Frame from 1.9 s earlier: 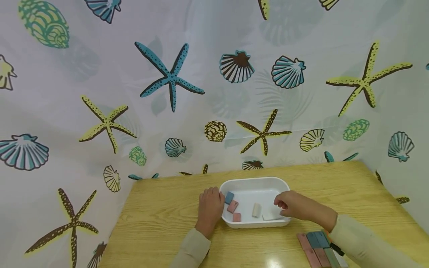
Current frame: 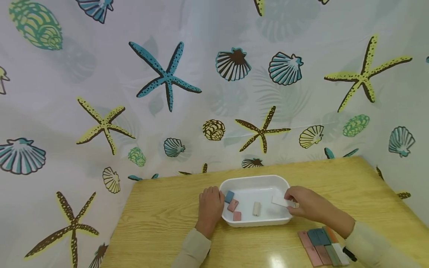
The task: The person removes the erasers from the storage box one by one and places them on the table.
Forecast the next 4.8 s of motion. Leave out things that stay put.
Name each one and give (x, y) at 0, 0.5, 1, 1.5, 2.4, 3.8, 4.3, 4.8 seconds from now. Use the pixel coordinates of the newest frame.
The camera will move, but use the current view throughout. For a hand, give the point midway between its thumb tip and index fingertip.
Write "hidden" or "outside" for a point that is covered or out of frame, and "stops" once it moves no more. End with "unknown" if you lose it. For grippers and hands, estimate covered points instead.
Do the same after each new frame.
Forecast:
white eraser: (283, 202) (311, 208) (338, 224) (342, 235) (339, 234) (338, 238) stops
right hand: (284, 201) (311, 209) (335, 226) (339, 236) (336, 235) (275, 200) (257, 199) (254, 202)

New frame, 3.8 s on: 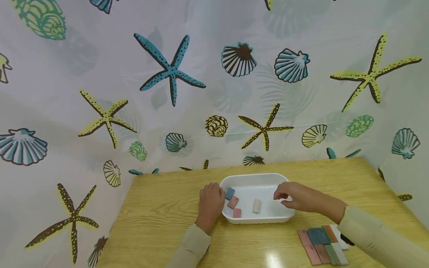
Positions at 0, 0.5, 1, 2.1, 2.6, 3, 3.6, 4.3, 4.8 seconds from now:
beige eraser: (257, 206) (257, 206) (256, 207) (266, 196) (294, 200) (319, 217) (350, 246) (352, 258) (351, 257)
right hand: (276, 198) (258, 197) (255, 200) (268, 193) (294, 199) (316, 215) (346, 243) (347, 254) (345, 253)

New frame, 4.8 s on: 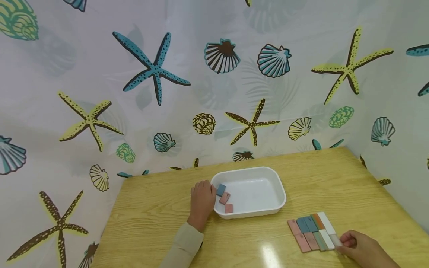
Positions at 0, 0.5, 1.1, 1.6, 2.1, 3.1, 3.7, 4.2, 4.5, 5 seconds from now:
pink eraser: (225, 198) (225, 198) (225, 198) (225, 198) (225, 198) (226, 199) (239, 193) (254, 189) (263, 187) (281, 197)
right hand: (331, 239) (319, 222) (271, 195) (244, 189) (229, 190) (227, 195) (242, 190) (257, 187) (266, 186) (282, 197)

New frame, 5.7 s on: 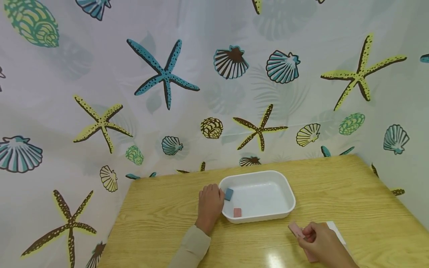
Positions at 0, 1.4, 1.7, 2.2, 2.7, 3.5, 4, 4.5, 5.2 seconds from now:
pink eraser: (237, 212) (237, 212) (237, 212) (237, 212) (237, 212) (237, 212) (237, 213) (239, 211) (256, 195)
right hand: (297, 232) (291, 239) (286, 234) (275, 205) (253, 203) (236, 207) (235, 209) (238, 208) (260, 194)

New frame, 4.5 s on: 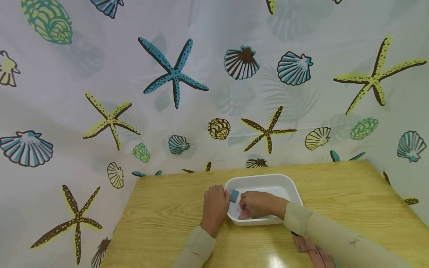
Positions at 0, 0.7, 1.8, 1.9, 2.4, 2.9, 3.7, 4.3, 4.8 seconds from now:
pink eraser: (245, 214) (263, 199) (300, 237) (303, 242) (308, 258) stops
right hand: (243, 210) (266, 197) (300, 236) (302, 240) (306, 258) (305, 261) (305, 260) (297, 226) (282, 204)

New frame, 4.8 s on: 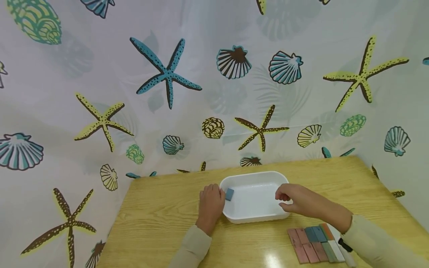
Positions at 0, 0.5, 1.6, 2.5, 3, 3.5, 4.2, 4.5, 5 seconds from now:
blue eraser: (229, 194) (229, 194) (230, 194) (231, 196) (235, 195) (240, 191) (257, 190) (268, 194) (278, 211)
right hand: (277, 200) (261, 193) (233, 188) (233, 190) (238, 192) (243, 189) (260, 190) (270, 195) (280, 211)

